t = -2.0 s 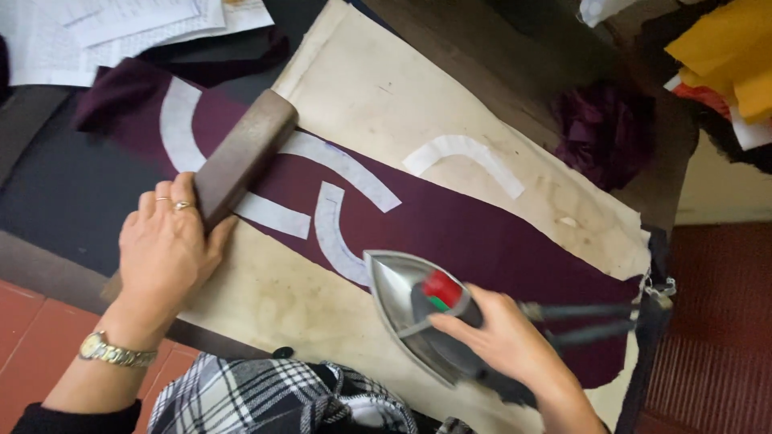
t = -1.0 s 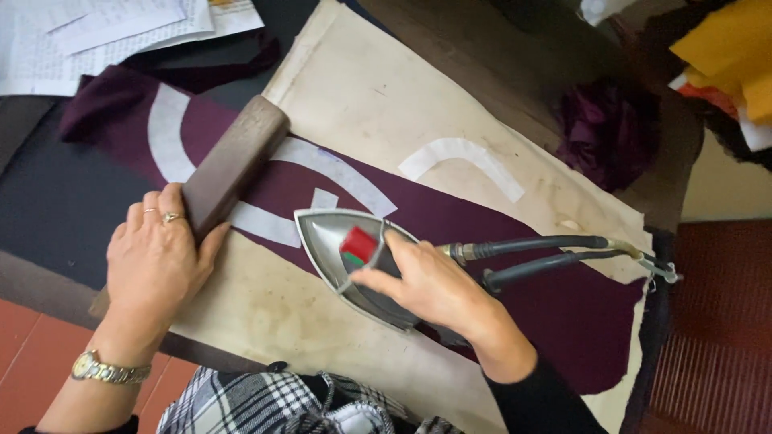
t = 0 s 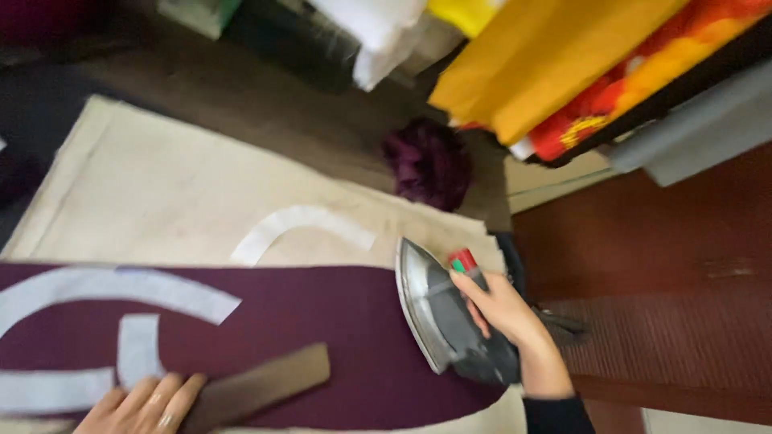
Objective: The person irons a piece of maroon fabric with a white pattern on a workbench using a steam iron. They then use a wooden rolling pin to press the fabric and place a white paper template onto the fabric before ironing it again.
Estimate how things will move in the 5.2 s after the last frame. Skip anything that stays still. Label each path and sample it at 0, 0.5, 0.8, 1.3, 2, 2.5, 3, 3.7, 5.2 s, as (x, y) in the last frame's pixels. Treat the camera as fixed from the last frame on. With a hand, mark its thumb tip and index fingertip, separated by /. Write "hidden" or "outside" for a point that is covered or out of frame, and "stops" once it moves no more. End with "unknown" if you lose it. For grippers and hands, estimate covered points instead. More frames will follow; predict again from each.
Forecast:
steam iron with red knob: (449, 311) (435, 228) (441, 226) (435, 233) stops
long wooden pressing block: (205, 404) (212, 394) (185, 405) outside outside outside (125, 422) (94, 418) (53, 376)
left hand: (173, 406)/(198, 366) (199, 412)/(198, 376) (224, 429)/(206, 370) outside/(192, 417) outside/(226, 416) outside/(200, 399) outside/(163, 370) (111, 432)/(129, 370) (114, 390)/(108, 325)
right hand: (452, 277)/(475, 306) (430, 207)/(445, 212) (463, 221)/(440, 196) (455, 177)/(455, 225) (456, 174)/(454, 221) (456, 174)/(455, 223) (454, 175)/(452, 222) (455, 174)/(455, 223) (453, 177)/(461, 229)

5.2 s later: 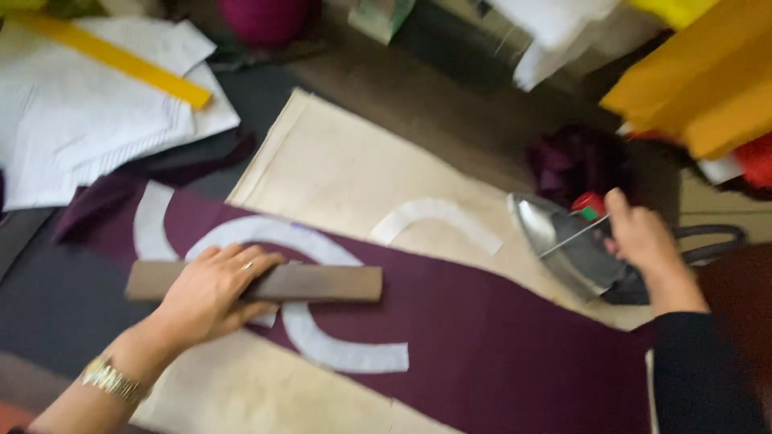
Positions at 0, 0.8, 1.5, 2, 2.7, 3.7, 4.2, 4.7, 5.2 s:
steam iron with red knob: (572, 248) (581, 236) (586, 236) (587, 247) stops
long wooden pressing block: (255, 282) (308, 133) (312, 134) (320, 135) (311, 137) stops
curved white template strip: (437, 209) (437, 209) (437, 209) (437, 209) (441, 207) (440, 255) (418, 268) (430, 268) (430, 268)
left hand: (278, 310)/(282, 259) (308, 164)/(310, 122) (307, 158)/(312, 112) (319, 161)/(324, 120) (396, 216)/(386, 211) (433, 246)/(459, 249) (379, 255)/(403, 249) (380, 286)/(390, 273) (383, 291)/(390, 286)
right hand: (612, 189)/(608, 250) (637, 196)/(633, 208) (599, 202)/(617, 200) (619, 210)/(622, 211) (495, 239)/(499, 242) (491, 202)/(428, 218) (478, 296)/(467, 274) (486, 292)/(476, 273) (492, 293)/(483, 282)

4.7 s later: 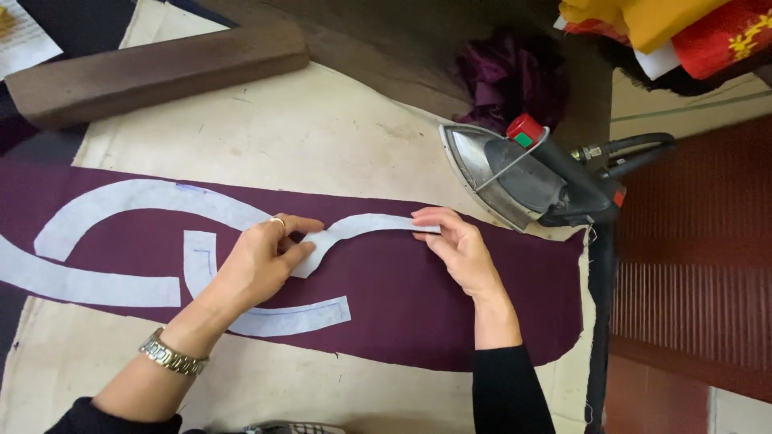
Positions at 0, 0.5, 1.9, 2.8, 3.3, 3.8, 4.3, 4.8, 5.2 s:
curved white template strip: (359, 223) (359, 224) (350, 214) (343, 223) (343, 240) (337, 242) (334, 243) (327, 243) (327, 242)
left hand: (304, 253)/(315, 236) (306, 260)/(315, 252) (296, 259)/(302, 247) (278, 278)/(276, 266) (275, 271)/(279, 258) (282, 268)/(276, 264) (278, 271)/(270, 271) unknown
right hand: (424, 240)/(412, 222) (431, 240)/(420, 229) (431, 239)/(417, 234) (421, 248)/(422, 231) (419, 250)/(417, 234) (418, 249)/(414, 237) (409, 248)/(412, 244) stops

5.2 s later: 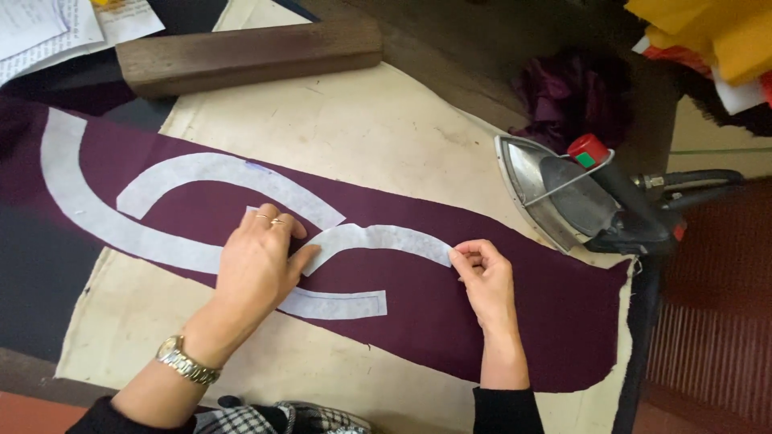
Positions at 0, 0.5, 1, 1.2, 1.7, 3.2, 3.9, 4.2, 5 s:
curved white template strip: (374, 236) (394, 225) (389, 218) stops
left hand: (309, 253)/(296, 241) (333, 255)/(326, 248) (333, 267)/(337, 254) (328, 261)/(333, 254) (331, 258)/(337, 249) (332, 257)/(326, 255) (331, 264)/(326, 254) (331, 266)/(328, 257) (328, 266)/(322, 254)
right hand: (452, 253)/(454, 249) (474, 236)/(478, 224) (465, 243)/(456, 232) (466, 239)/(455, 234) (469, 229)/(457, 225) (464, 238)/(464, 234) stops

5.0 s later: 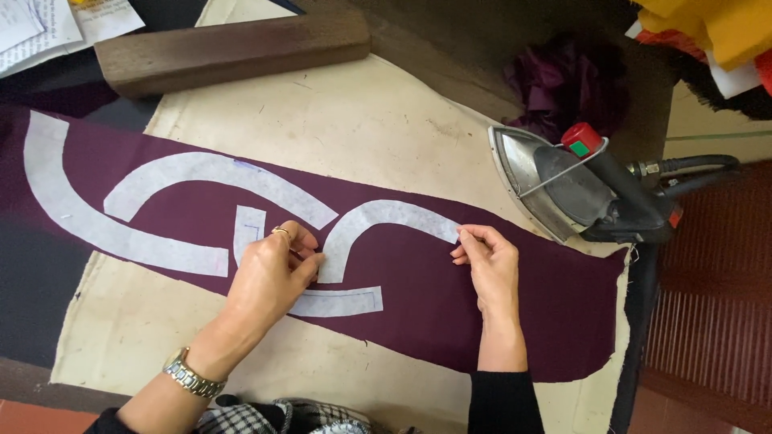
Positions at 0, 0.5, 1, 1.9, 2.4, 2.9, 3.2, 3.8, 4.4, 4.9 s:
left hand: (320, 267)/(313, 254) (326, 250)/(337, 238) (343, 250)/(363, 232) (347, 250)/(366, 233) (341, 245)/(361, 228) (337, 208)/(334, 205) (341, 228)/(352, 225) (340, 230)/(356, 226) (348, 234)/(364, 230) (297, 241)/(316, 226)
right hand: (462, 234)/(459, 228) (476, 233)/(471, 223) (456, 233)/(448, 223) (479, 231)/(469, 224) (477, 232)/(469, 225) (470, 226)/(469, 226) (483, 227)/(473, 222) (475, 229)/(465, 223) (470, 230)/(461, 223) (487, 233)/(477, 226)

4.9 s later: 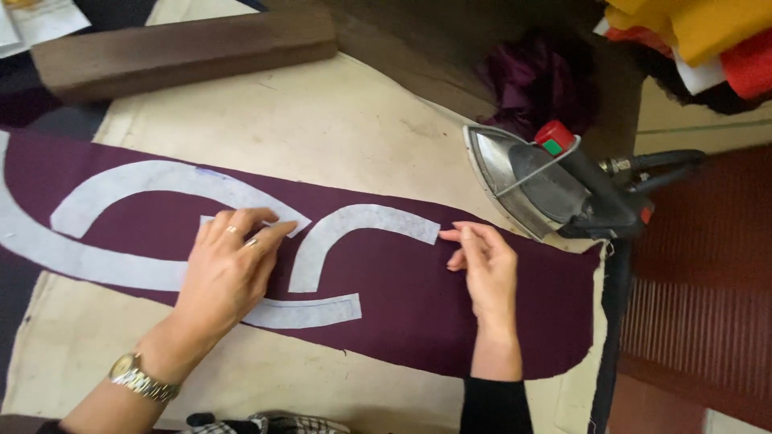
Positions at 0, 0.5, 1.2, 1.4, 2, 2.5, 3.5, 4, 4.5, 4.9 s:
steam iron with red knob: (551, 183) (551, 183) (541, 191) (503, 204) (410, 221) (409, 218) (449, 201) (326, 248) (322, 254) (327, 258)
left hand: (272, 246)/(292, 229) (247, 338)/(258, 313) (295, 328)/(299, 290) (297, 328)/(300, 287) (299, 333)/(301, 283) (301, 330)/(302, 283) (295, 337)/(299, 296) (164, 327)/(147, 349) stops
right hand: (467, 230)/(457, 223) (585, 189)/(605, 168) (533, 164)/(567, 186) (506, 177)/(543, 197) (397, 224)/(416, 216) (394, 221)/(420, 224) (434, 191)/(458, 194) (312, 274)/(372, 244) (314, 287)/(370, 252) (318, 296)/(367, 259)

